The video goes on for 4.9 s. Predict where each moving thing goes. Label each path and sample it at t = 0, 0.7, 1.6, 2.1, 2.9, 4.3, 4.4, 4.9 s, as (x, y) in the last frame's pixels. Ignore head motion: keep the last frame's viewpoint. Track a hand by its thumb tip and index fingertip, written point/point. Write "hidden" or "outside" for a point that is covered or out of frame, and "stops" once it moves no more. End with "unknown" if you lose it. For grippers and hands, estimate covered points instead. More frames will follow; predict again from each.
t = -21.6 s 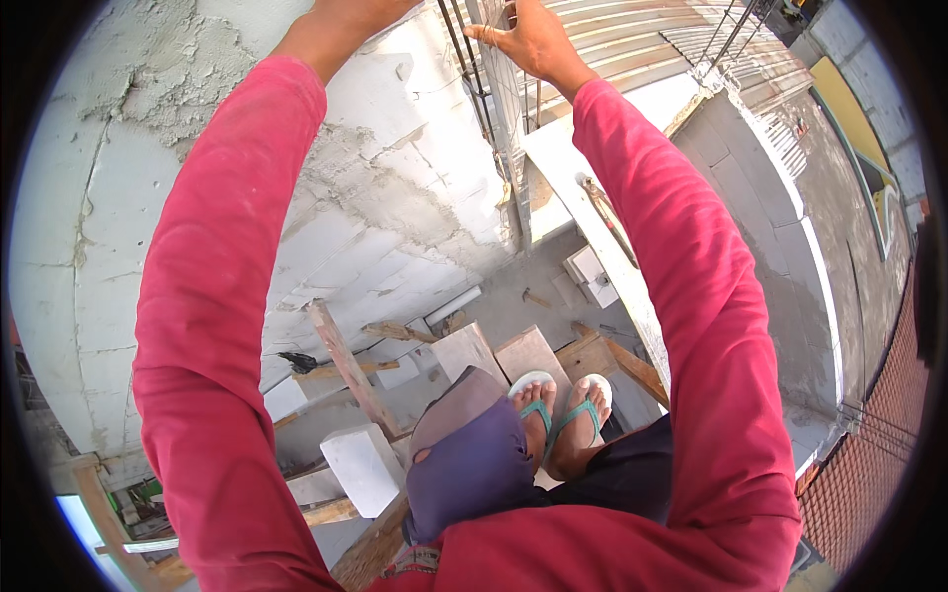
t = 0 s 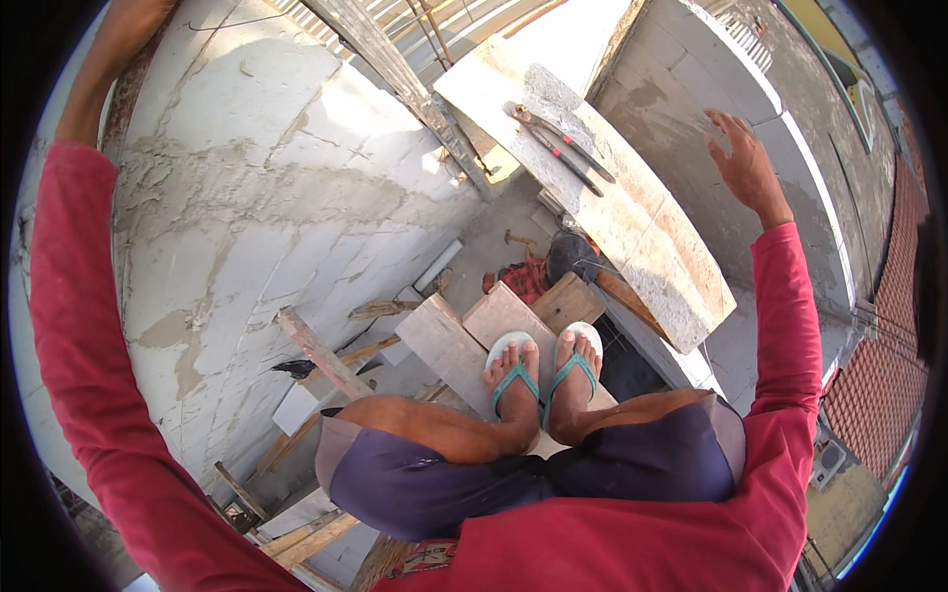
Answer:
long grey metal bar: (388, 67) outside outside (346, 100) (193, 30) (333, 148) (312, 167) (328, 134)

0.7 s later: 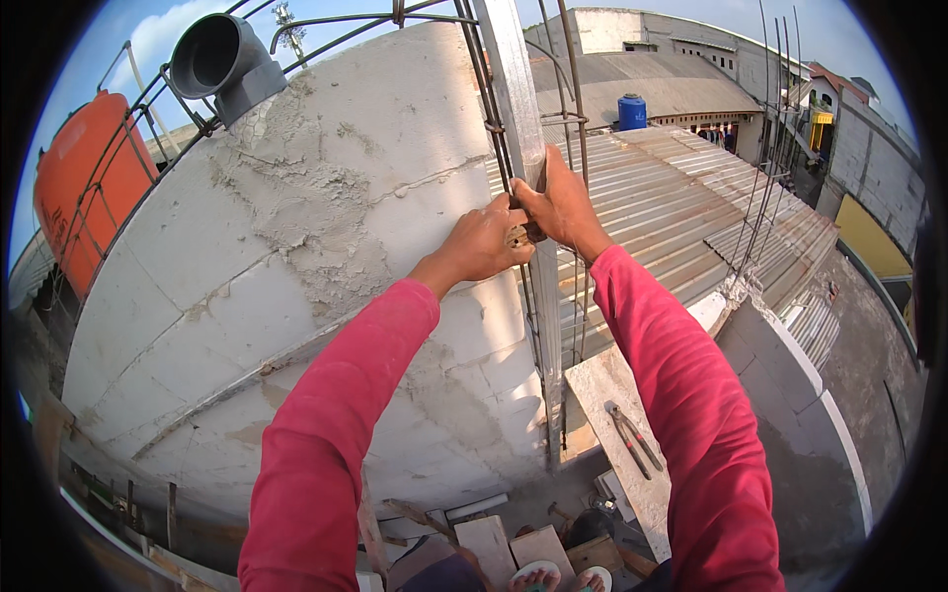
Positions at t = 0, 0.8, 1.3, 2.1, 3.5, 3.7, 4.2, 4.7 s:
long grey metal bar: (536, 222) (530, 293) (515, 363) (463, 258) (518, 398) (501, 401) (507, 384) (497, 375)
left hand: (524, 250)/(528, 221) (468, 151)/(472, 125) (476, 212)/(463, 178) (498, 268)/(474, 258) (476, 286)/(465, 286) (476, 287)/(464, 287) (487, 316)/(438, 306) (483, 321)/(458, 312)
right hand: (514, 181)/(539, 158) (512, 289)/(537, 265) (503, 383)/(525, 344) (623, 422)/(621, 401) (663, 560)/(663, 556) (653, 553)/(651, 552) (673, 560)/(671, 557) (621, 539)/(615, 537)

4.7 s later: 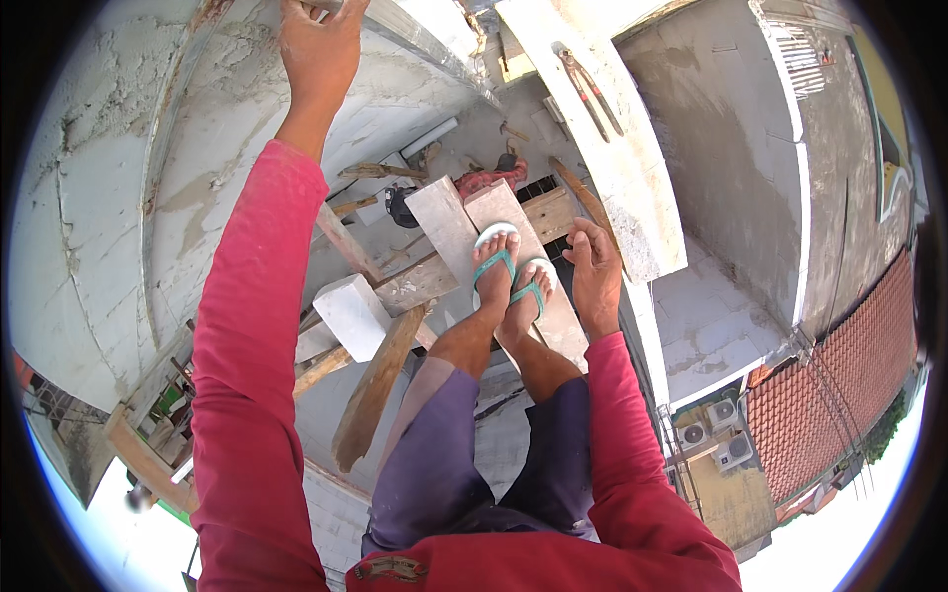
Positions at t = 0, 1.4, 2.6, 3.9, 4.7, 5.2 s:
long grey metal bar: (403, 33) (209, 59) (326, 82) (296, 11) outside outside
plumb bob with white block and pink weight: hidden hidden (457, 166) (504, 120) outside outside
left hand: outside (296, 58)/(263, 61) (298, 28)/(260, 20) (334, 30)/(305, 14) outside outside
right hand: (581, 232)/(574, 223) (556, 102)/(552, 90) (496, 124)/(499, 121) (498, 126)/(509, 105) outside outside

